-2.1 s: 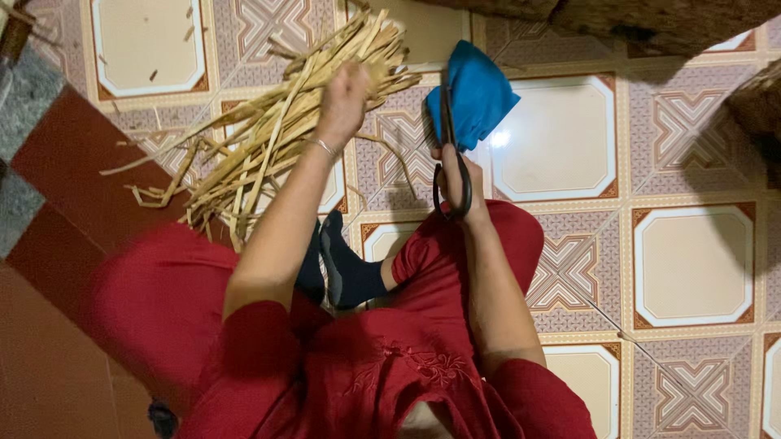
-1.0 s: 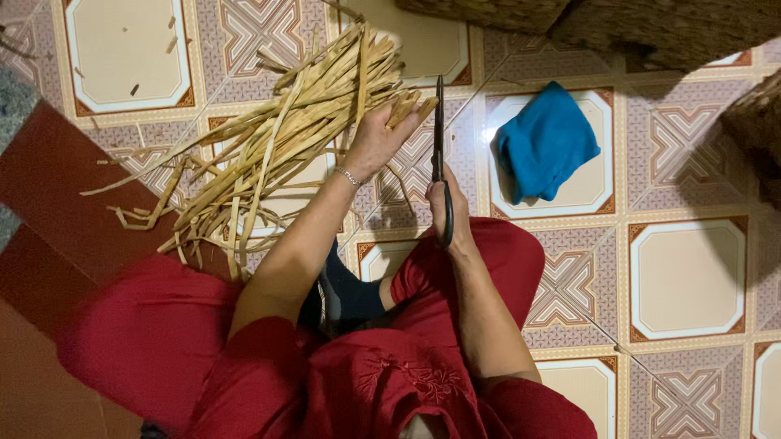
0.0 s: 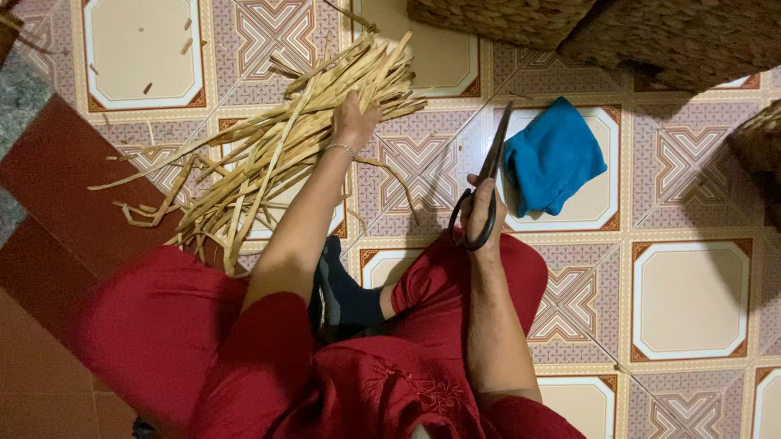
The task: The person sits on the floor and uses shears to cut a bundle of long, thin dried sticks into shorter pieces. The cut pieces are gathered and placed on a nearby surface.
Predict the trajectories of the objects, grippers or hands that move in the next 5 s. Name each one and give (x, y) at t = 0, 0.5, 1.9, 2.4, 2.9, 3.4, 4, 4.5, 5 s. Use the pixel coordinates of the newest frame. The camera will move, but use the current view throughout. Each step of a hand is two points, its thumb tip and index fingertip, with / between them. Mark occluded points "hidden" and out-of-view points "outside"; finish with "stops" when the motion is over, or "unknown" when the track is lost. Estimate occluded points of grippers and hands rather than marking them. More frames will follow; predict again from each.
black-handled shears: (486, 180) (466, 171) (478, 184) (468, 177) (462, 183) (467, 200) (510, 192) (474, 185) (462, 191)
bunch of dried sticks: (354, 112) (370, 104) (379, 142) (292, 100) (359, 128) (394, 157) (310, 130) (353, 114) (389, 162)
left hand: (380, 109)/(366, 105) (380, 111)/(373, 103) (408, 109)/(407, 124) (308, 97)/(306, 91) (389, 117)/(385, 118) (427, 158)/(422, 157) (335, 76)/(316, 66) (383, 107)/(379, 97) (416, 128)/(416, 122)
right hand: (491, 182)/(468, 182) (469, 174)/(454, 170) (475, 182)/(464, 179) (467, 178)/(454, 181) (466, 202)/(453, 171) (458, 226)/(461, 191) (519, 195)/(492, 188) (476, 187)/(460, 185) (460, 203)/(449, 189)

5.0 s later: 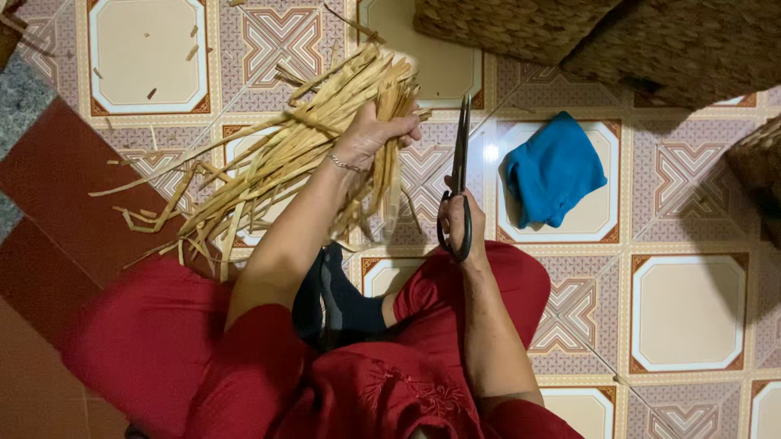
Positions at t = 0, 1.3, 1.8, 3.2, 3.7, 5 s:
black-handled shears: (459, 183) (443, 186) (445, 190) (481, 179) (453, 186) (451, 199)
bunch of dried sticks: (387, 152) (354, 173) (387, 183) (337, 175) (349, 185) (393, 189)
left hand: (415, 119)/(414, 114) (357, 118)/(353, 121) (412, 135)/(412, 136) (354, 125)/(351, 120) (375, 123)/(363, 122) (439, 158)/(423, 150)
right hand: (457, 195)/(446, 181) (423, 209)/(427, 191) (447, 215)/(440, 183) (491, 181)/(462, 181) (454, 191)/(440, 191) (446, 212)/(438, 210)

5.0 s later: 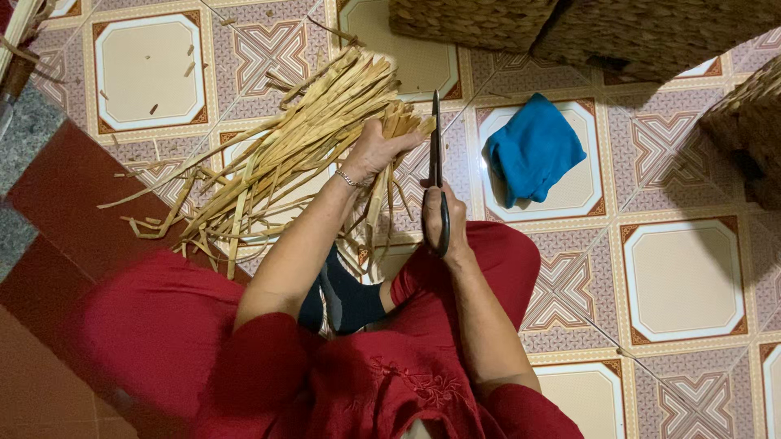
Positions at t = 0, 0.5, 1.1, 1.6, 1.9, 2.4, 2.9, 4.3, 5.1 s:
black-handled shears: (437, 177) (421, 178) (482, 160) (449, 158) (450, 157) (455, 164) (426, 174) (443, 164) (439, 179)
bunch of dried sticks: (382, 171) (375, 178) (340, 173) (352, 174) (356, 171) (357, 183) (375, 180) (367, 178) (361, 186)
left hand: (421, 138)/(407, 134) (404, 141)/(399, 145) (363, 128)/(356, 129) (370, 131)/(368, 121) (384, 124)/(377, 126) (391, 159)/(384, 154) (409, 144)/(405, 143) (403, 141)/(392, 138) (395, 151)/(368, 139)
right hand: (431, 188)/(426, 191) (426, 186)/(409, 181) (500, 151)/(460, 158) (450, 154)/(436, 164) (452, 156)/(437, 162) (459, 172)/(442, 162) (420, 188)/(424, 178) (444, 173)/(432, 165) (437, 190)/(437, 177)

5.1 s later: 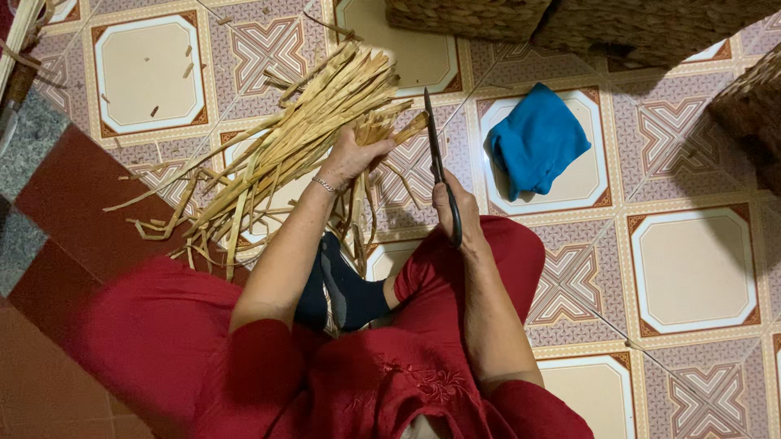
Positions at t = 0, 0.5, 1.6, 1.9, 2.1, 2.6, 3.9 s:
black-handled shears: (439, 171) (434, 173) (470, 163) (471, 157) (476, 158) (472, 158) (441, 164)
bunch of dried sticks: (361, 180) (362, 182) (293, 207) (317, 211) (305, 213) (330, 209) (364, 174)
left hand: (393, 143)/(366, 132) (395, 144)/(388, 134) (344, 163)/(339, 158) (382, 201)/(389, 194) (379, 197)/(377, 197) (403, 166)/(403, 162) (390, 122)/(389, 124)
right hand: (438, 182)/(437, 168) (427, 185)/(433, 171) (487, 150)/(455, 161) (486, 147)/(457, 159) (492, 148)/(461, 159) (481, 153)/(458, 161) (441, 173)/(428, 173)

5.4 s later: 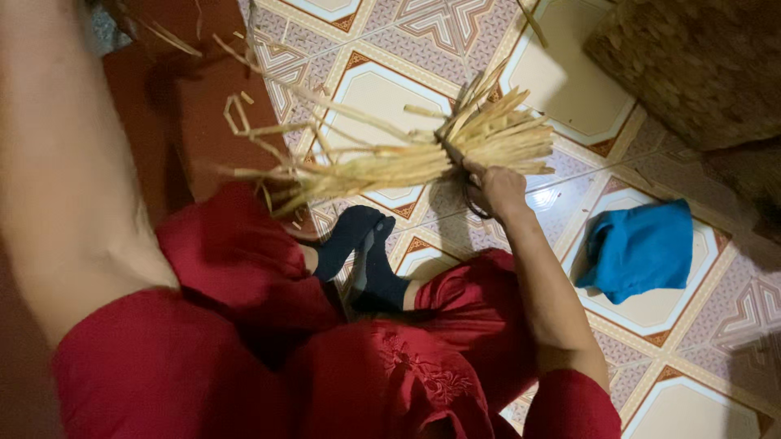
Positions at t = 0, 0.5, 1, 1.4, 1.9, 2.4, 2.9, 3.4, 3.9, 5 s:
black-handled shears: (466, 171) (476, 207) (520, 204) (562, 211) (561, 219) (558, 222) (544, 221) (543, 223) (579, 234) (533, 220)
large pile of dried sticks: (421, 159) (436, 182) stops
bunch of dried sticks: hidden hidden (379, 83) (353, 92) stops
small bunch of dried sticks: hidden hidden hidden hidden (444, 160) (474, 143) (515, 170) (512, 171) (461, 160) (479, 174)
right hand: (471, 186)/(467, 164) (471, 223)/(483, 197) (509, 214)/(523, 201) (564, 213)/(548, 204) (567, 223)/(544, 210) (565, 233)/(541, 212) (539, 243)/(533, 209) (540, 233)/(526, 221) (591, 238)/(557, 225) (538, 234)/(521, 213)

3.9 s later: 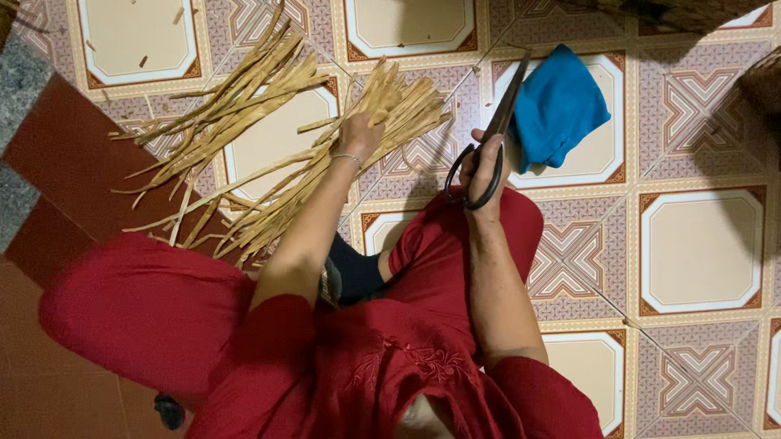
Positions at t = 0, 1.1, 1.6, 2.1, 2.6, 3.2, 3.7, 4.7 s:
black-handled shears: (493, 137) (445, 145) (447, 148) (435, 149) (486, 150) (454, 145) (440, 151) (473, 150)
small bunch of dried sticks: (371, 116) (373, 128) (375, 133) (387, 120) (376, 115) (382, 115) (377, 123) (371, 115)
left hand: (383, 124)/(377, 121) (385, 138)/(376, 139) (391, 147)/(382, 147) (405, 126)/(397, 120) (390, 123)/(385, 113) (401, 122)/(395, 113) (394, 134)/(392, 128) (381, 133)/(378, 119)
right hand: (500, 137)/(474, 137) (450, 158)/(436, 142) (446, 161)/(437, 144) (431, 160)/(428, 165) (500, 143)/(469, 140) (460, 148)/(441, 147) (445, 158)/(427, 162) (488, 141)/(455, 147)

